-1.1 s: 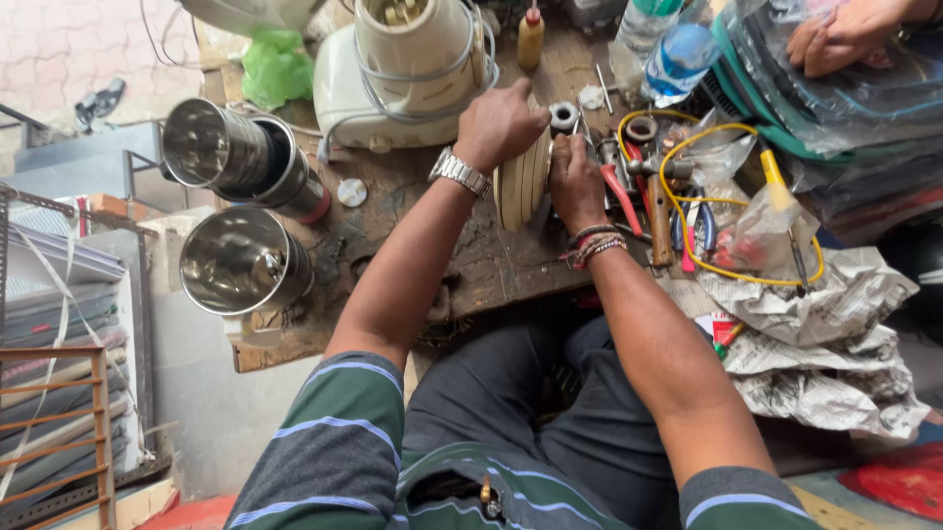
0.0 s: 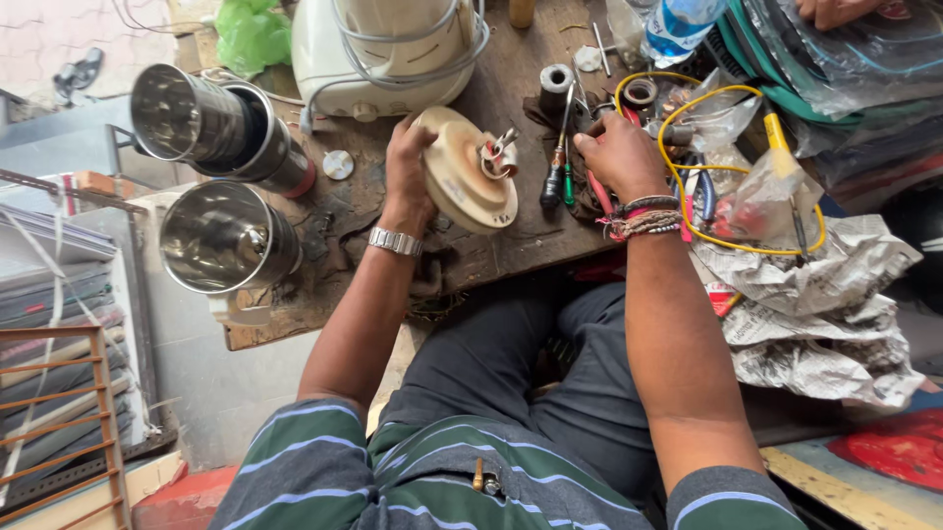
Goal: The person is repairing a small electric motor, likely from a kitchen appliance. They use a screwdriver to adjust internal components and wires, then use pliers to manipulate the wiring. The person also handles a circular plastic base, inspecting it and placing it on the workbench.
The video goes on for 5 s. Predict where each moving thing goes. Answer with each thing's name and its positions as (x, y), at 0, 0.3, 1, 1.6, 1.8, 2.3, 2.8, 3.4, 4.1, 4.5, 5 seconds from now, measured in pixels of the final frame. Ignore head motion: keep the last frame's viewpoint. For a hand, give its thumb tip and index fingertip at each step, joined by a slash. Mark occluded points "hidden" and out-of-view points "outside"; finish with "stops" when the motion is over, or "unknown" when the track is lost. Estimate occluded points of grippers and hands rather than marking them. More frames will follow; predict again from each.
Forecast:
round cream motor housing: (467, 169) (477, 178) (506, 158) stops
red-handled pliers: (597, 183) (597, 183) (597, 183) (597, 183) (597, 183) (597, 183) (597, 183) (581, 160) (575, 161) stops
left hand: (426, 131)/(427, 113) (416, 161)/(429, 156) (453, 172)/(428, 138) (431, 263)/(405, 228) (431, 265)/(403, 230) stops
right hand: (580, 138)/(596, 139) (591, 126)/(602, 128) (592, 126)/(601, 127) (852, 106)/(748, 33) (851, 119)/(753, 57) (598, 145)/(609, 133) (621, 183)/(635, 179) (571, 168)/(594, 151) (646, 154)/(651, 157) (611, 162)/(619, 151) (561, 199)/(576, 146)

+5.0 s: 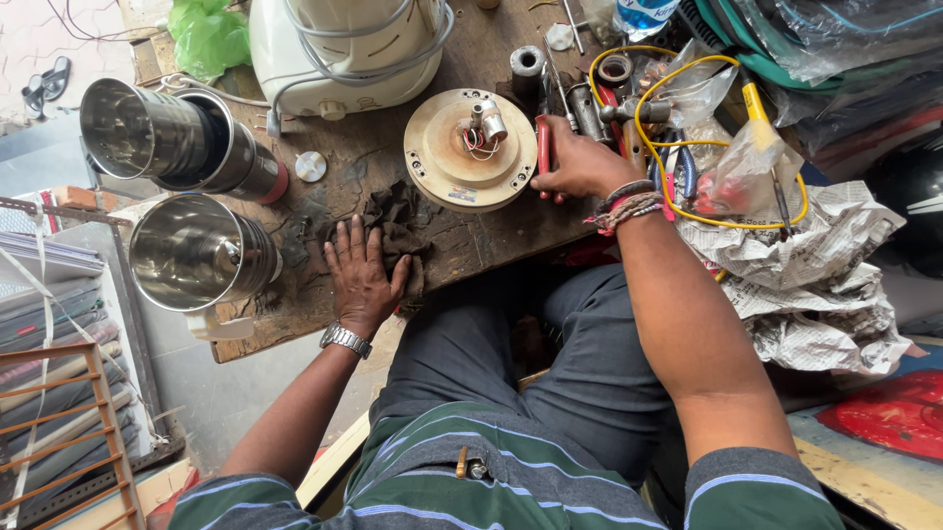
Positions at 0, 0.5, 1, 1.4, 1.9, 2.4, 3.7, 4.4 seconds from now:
round cream motor housing: (470, 149) (470, 149) (470, 149) (470, 149) (470, 149) (461, 172) (461, 154) (452, 158)
red-handled pliers: (545, 140) (555, 142) (570, 146) stops
long red and yellow screwdriver: (716, 281) (716, 281) (716, 281) (724, 307) (733, 397) (590, 165) (559, 140) (513, 216)
left hand: (406, 259)/(373, 227) (408, 257)/(376, 223) (413, 253)/(381, 221) (429, 254)/(400, 220) (433, 247)/(404, 213) (450, 166)/(433, 113) (476, 143)/(425, 139) (429, 147)/(427, 108)
right hand: (537, 185)/(549, 128) (573, 141)/(579, 123) (573, 217)/(588, 203) (712, 314)/(749, 315) (717, 404)/(758, 387) (586, 192)/(595, 133) (543, 165)/(548, 140) (520, 251)/(523, 235)

